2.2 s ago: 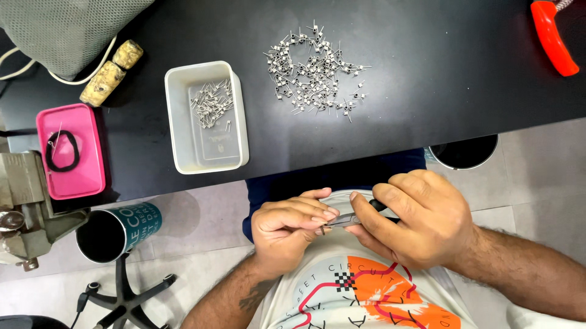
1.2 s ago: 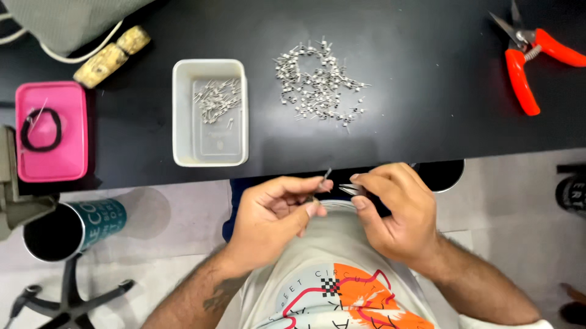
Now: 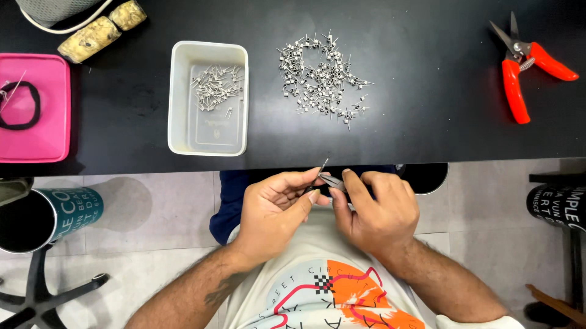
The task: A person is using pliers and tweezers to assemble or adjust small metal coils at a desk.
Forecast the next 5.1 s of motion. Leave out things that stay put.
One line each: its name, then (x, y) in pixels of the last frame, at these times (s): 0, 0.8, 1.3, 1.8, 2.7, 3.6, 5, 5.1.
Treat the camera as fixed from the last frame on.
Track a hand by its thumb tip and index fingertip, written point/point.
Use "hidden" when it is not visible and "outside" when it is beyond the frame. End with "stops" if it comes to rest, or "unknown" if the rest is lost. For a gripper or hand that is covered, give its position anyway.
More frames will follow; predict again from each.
black-handled needle-nose pliers: (354, 190) (437, 100) (436, 103) (436, 103) (436, 103) (436, 103) (414, 173) (406, 180)
red-handled snips: (526, 62) (526, 62) (522, 63) (531, 147) (373, 195) (521, 65) (529, 67) (529, 67)
thin black-handled coil rod tool: (313, 181) (269, 239) (293, 199) (323, 163) (355, 155) hidden (343, 200) (343, 200)
small metal coil: (320, 175) (275, 236) (306, 200) (333, 154) (361, 146) hidden hidden hidden
left hand: (317, 194)/(320, 173) (260, 227)/(261, 231) (287, 215)/(306, 193) (325, 184)/(329, 157) (360, 172)/(357, 146) (144, 137)/(196, 81) (343, 208)/(354, 192) (340, 207)/(354, 191)
right hand: (338, 190)/(344, 174) (426, 109)/(447, 83) (501, 86)/(527, 71) (494, 158)/(497, 134) (365, 203)/(341, 168) (502, 72)/(540, 45) (374, 178)/(382, 172) (368, 184)/(375, 179)

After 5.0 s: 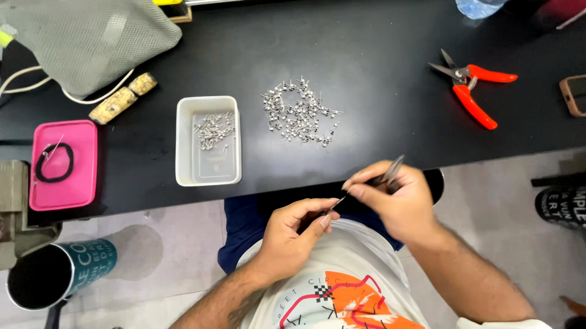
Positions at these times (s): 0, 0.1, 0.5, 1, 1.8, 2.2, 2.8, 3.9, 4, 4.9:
black-handled needle-nose pliers: (386, 181) (380, 188) (358, 199) (348, 212) (340, 218) (340, 227) (327, 245) (349, 211) (353, 206) (339, 213)
thin black-handled coil rod tool: (328, 212) (328, 212) (310, 242) (314, 227) (297, 226) (294, 224) (295, 271) (304, 231) (305, 231) (298, 228)
small metal coil: (347, 194) (343, 196) (325, 215) (319, 216) (303, 212) (300, 220) (302, 264) (321, 220) (323, 219) (305, 207)
left hand: (329, 219)/(337, 203) (327, 218)/(337, 203) (318, 238)/(330, 226) (314, 239)/(317, 218) (301, 230)/(303, 208) (299, 225)/(290, 225) (299, 258)/(282, 282) (309, 238)/(320, 221) (310, 238)/(321, 222) (300, 231)/(304, 209)
right hand: (352, 188)/(357, 183) (347, 194)/(351, 189) (336, 215)/(329, 188) (329, 220)/(330, 214) (327, 215)/(321, 215) (325, 226)/(332, 228) (320, 253)/(314, 244) (325, 210)/(325, 216) (327, 210)/(333, 216) (326, 211)/(324, 207)

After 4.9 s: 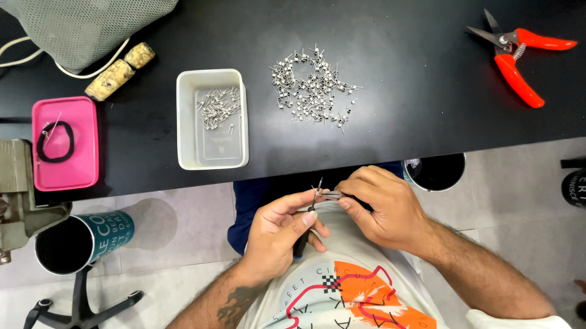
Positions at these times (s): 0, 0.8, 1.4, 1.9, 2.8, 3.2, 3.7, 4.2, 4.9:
black-handled needle-nose pliers: (355, 200) (350, 214) (360, 218) (355, 231) (367, 223) (363, 233) (370, 228) (363, 239) (358, 241)
thin black-handled coil rod tool: (309, 214) (299, 216) (319, 247) (314, 260) (322, 262) stops
small metal coil: (318, 193) (309, 208) (327, 238) (322, 255) (330, 257) (329, 256) (330, 260) stops
left hand: (312, 218)/(316, 194) (300, 193)/(297, 231) (323, 246)/(320, 240) (318, 260)/(312, 256) (328, 262)/(320, 261) (327, 261)/(320, 260) (321, 260)/(317, 253) (324, 263)/(324, 259) (326, 267)/(322, 262)
right hand: (341, 199)/(339, 193) (332, 211)/(330, 212) (351, 231)/(348, 217) (344, 246)/(346, 230) (356, 238)/(354, 220) (353, 249)/(348, 229) (361, 246)/(356, 225) (349, 254)/(351, 235) (345, 255)/(344, 238)

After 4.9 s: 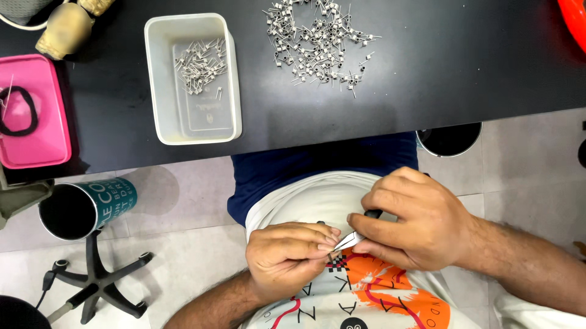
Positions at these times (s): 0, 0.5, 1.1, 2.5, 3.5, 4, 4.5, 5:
black-handled needle-nose pliers: (369, 229) (372, 234) (373, 232) (392, 191) (383, 177) (378, 170) (371, 178) (375, 186)
thin black-handled coil rod tool: (328, 247) (329, 248) (330, 245) (322, 200) (317, 187) (317, 171) (319, 171) (315, 192)
small metal coil: (333, 253) (334, 256) (336, 252) hidden (337, 172) (324, 158) (329, 159) (335, 183)
left hand: (332, 256)/(328, 250) (333, 256)/(328, 255) (334, 250)/(332, 248) (339, 201)/(336, 193) (324, 193)/(334, 172) (323, 179)/(322, 156) (324, 182)/(324, 156) (320, 204)/(332, 177)
right hand: (354, 245)/(353, 224) (353, 249)/(363, 221) (356, 248)/(364, 219) (365, 199)/(363, 187) (358, 184)/(371, 160) (355, 172)/(361, 147) (348, 177)/(352, 158) (351, 196)/(348, 183)

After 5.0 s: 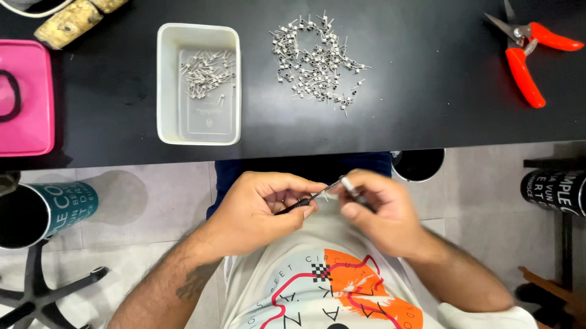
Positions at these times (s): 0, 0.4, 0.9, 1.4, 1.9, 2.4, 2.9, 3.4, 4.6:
black-handled needle-nose pliers: (361, 198) (433, 84) (437, 86) (437, 86) (437, 86) (437, 86) (437, 86) (434, 86) (404, 177)
red-handled snips: (527, 45) (527, 45) (529, 48) (534, 147) (380, 191) (374, 184) (516, 78) (529, 45) (529, 45)
thin black-handled coil rod tool: (307, 200) (309, 190) (312, 184) (324, 163) (356, 151) (357, 154) (233, 152) (165, 100) (332, 195)
small metal coil: (325, 193) (323, 185) (326, 177) (333, 151) (363, 140) (366, 140) (278, 143) hidden hidden
left hand: (310, 212)/(323, 187) (313, 203)/(323, 183) (311, 198)/(323, 173) (329, 177)/(329, 150) (360, 165)/(356, 137) (362, 165)/(360, 139) (259, 166)/(277, 138) (143, 112)/(169, 45) (333, 202)/(346, 183)
right hand: (340, 205)/(337, 193) (422, 91)/(446, 58) (513, 68)/(537, 24) (520, 168)/(511, 135) (377, 201)/(349, 162) (370, 192)/(348, 166) (490, 102)/(521, 62) (417, 111)/(440, 69) (360, 182)/(370, 175)

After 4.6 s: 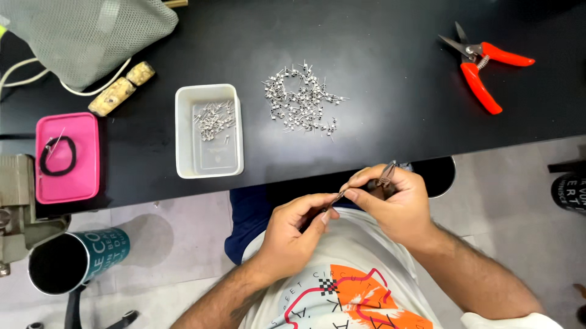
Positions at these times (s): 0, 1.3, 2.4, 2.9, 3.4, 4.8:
black-handled needle-nose pliers: (383, 184) (344, 209) (340, 211) (347, 205) (354, 204) (345, 211)
thin black-handled coil rod tool: (325, 208) (301, 221) (299, 236) (306, 225) (309, 227) (299, 213)
small metal coil: (342, 194) (307, 201) (308, 212) (320, 214) (327, 215) (304, 205)
left hand: (327, 214)/(336, 196) (305, 221)/(307, 200) (296, 210)/(314, 232) (318, 231)/(326, 214) (317, 234)/(327, 219) (304, 221)/(300, 204)
right hand: (348, 194)/(355, 187) (332, 205)/(325, 208) (328, 211)/(325, 213) (323, 207)/(319, 206) (330, 213)/(331, 212) (328, 209)/(331, 211)

